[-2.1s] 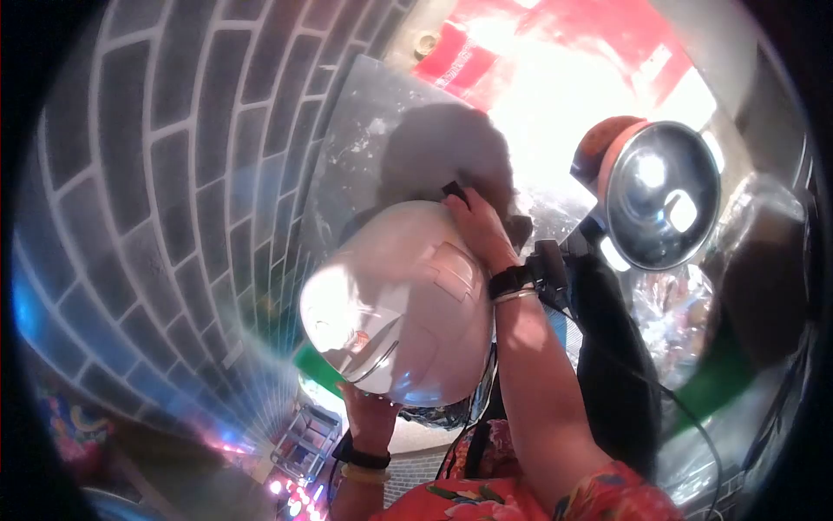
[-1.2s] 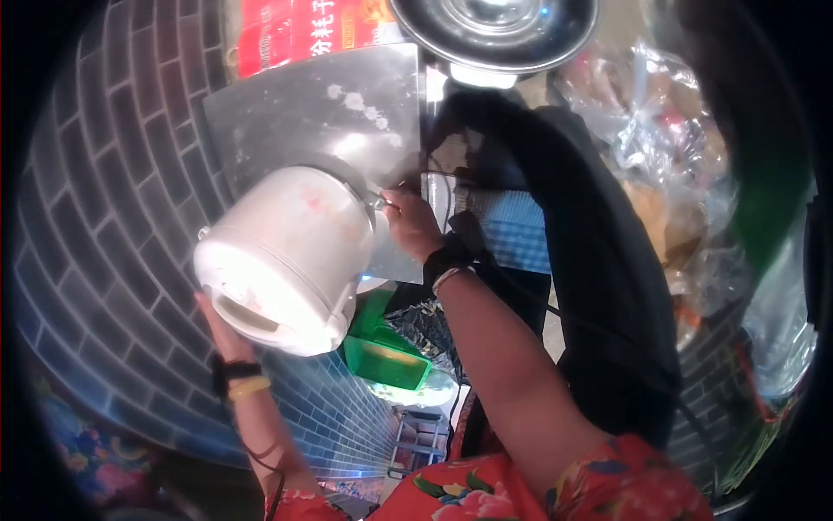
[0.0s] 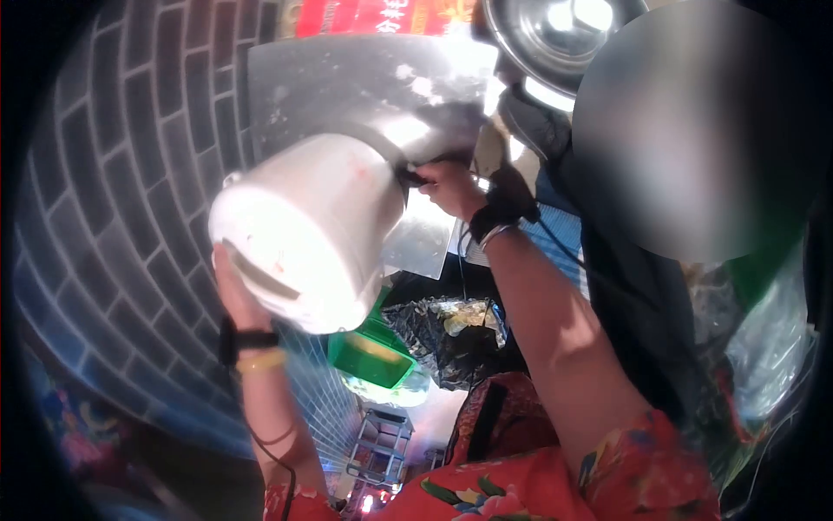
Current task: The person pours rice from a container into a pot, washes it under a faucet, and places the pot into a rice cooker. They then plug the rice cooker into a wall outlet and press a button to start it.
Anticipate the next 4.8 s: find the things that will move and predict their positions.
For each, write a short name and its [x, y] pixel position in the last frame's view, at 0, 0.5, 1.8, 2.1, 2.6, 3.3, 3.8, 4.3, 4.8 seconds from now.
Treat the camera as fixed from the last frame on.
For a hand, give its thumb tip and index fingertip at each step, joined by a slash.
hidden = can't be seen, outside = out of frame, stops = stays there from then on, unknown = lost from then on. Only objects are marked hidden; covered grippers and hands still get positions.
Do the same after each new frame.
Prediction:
white rice cooker: [306, 234] [295, 261] [312, 233] [311, 215] stops
black power cord: [413, 177] [458, 279] [420, 153] [515, 223] [504, 218] [516, 228] [432, 136] [390, 157] [392, 156]
left hand: [217, 247]/[234, 233] [250, 269]/[224, 283] [254, 276]/[238, 257] [253, 264]/[242, 243] [244, 265]/[229, 246] [238, 265]/[237, 247] [249, 258]/[262, 248] [242, 261]/[225, 242] [245, 255]/[228, 237]
right hand: [420, 190]/[419, 178] [449, 293]/[463, 285] [440, 157]/[442, 156] [429, 152]/[435, 149] [410, 153]/[414, 145] [424, 157]/[420, 153] [450, 140]/[448, 137] [404, 155]/[406, 158] [405, 155]/[406, 155]

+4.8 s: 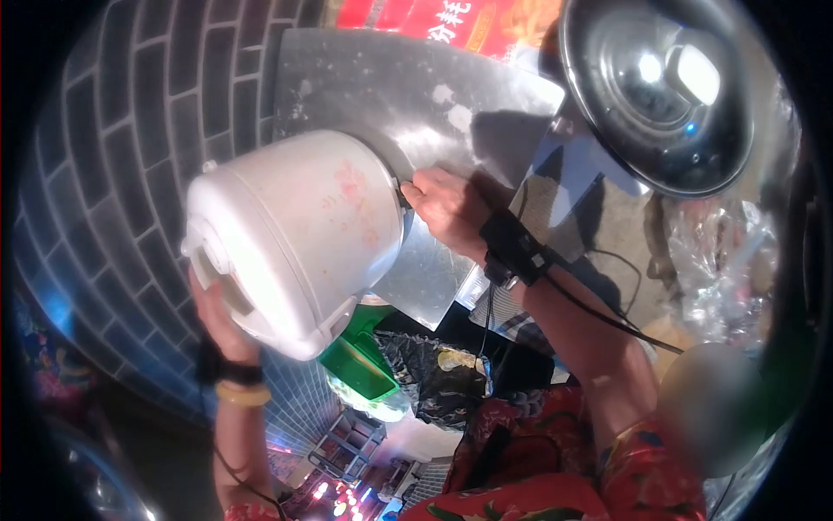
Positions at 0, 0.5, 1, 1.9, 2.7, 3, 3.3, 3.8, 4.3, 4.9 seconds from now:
black power cord: [405, 198] [404, 197] [409, 197] [470, 236] [480, 225] [446, 181] [516, 286] [503, 283] [490, 288] [473, 263]
right hand: [421, 200]/[423, 200] [425, 195]/[431, 196] [426, 194]/[430, 197] [462, 246]/[460, 223] [476, 197]/[455, 224] [454, 196]/[462, 193] [437, 194]/[436, 190] [421, 196]/[423, 192] [409, 204]/[409, 197] [407, 185]/[408, 183]

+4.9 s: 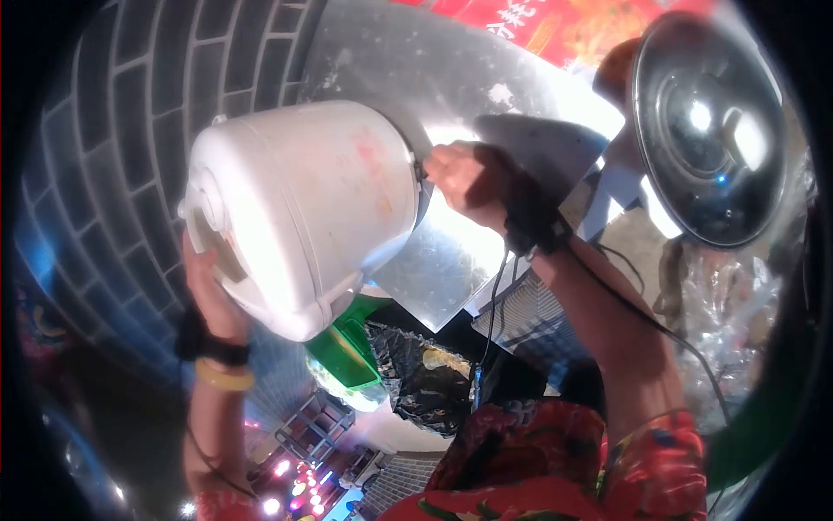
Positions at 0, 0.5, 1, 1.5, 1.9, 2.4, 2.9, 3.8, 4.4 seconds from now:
white rice cooker: [299, 215] [281, 217] [244, 282] [244, 282] [244, 282] [229, 241] [242, 252] [288, 330] [293, 334]
black power cord: [500, 274] [493, 246] [486, 304] [432, 436] [98, 353] [173, 243] [183, 223] [181, 273] [255, 248]
left hand: [207, 251]/[207, 214] [198, 242]/[195, 213] [358, 384]/[357, 374] [355, 427]/[357, 428] [122, 404]/[114, 391] [141, 261]/[145, 251] [175, 252]/[185, 245] [177, 336]/[176, 330] [210, 324]/[215, 312]
right hand: [443, 180]/[445, 179] [481, 238]/[495, 201] [465, 337]/[469, 325] [476, 376]/[462, 389] [122, 343]/[123, 255] [200, 282]/[169, 235] [219, 294]/[181, 241] [267, 393]/[228, 371] [265, 401]/[236, 377]

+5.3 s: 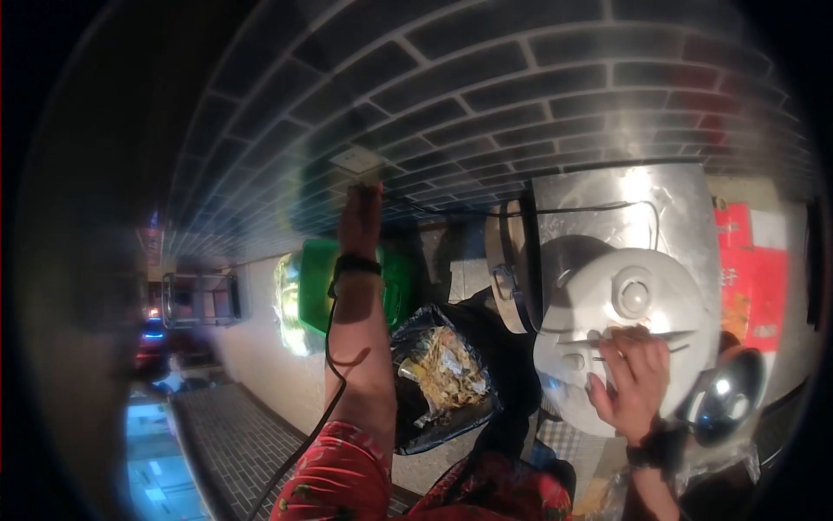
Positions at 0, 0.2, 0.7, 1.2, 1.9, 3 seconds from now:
white rice cooker: [622, 339] [622, 340] [622, 338] [624, 338] [623, 339] [641, 409]
left hand: [355, 191]/[362, 181] [373, 187]/[364, 181] [375, 172]/[363, 181] [375, 168]/[360, 170] [368, 172]/[362, 166] [609, 414]/[651, 391]
right hand: [601, 376]/[609, 343] [598, 375]/[608, 345] [598, 376]/[608, 342] [598, 377]/[608, 343] [600, 376]/[609, 342] [591, 432]/[586, 428]

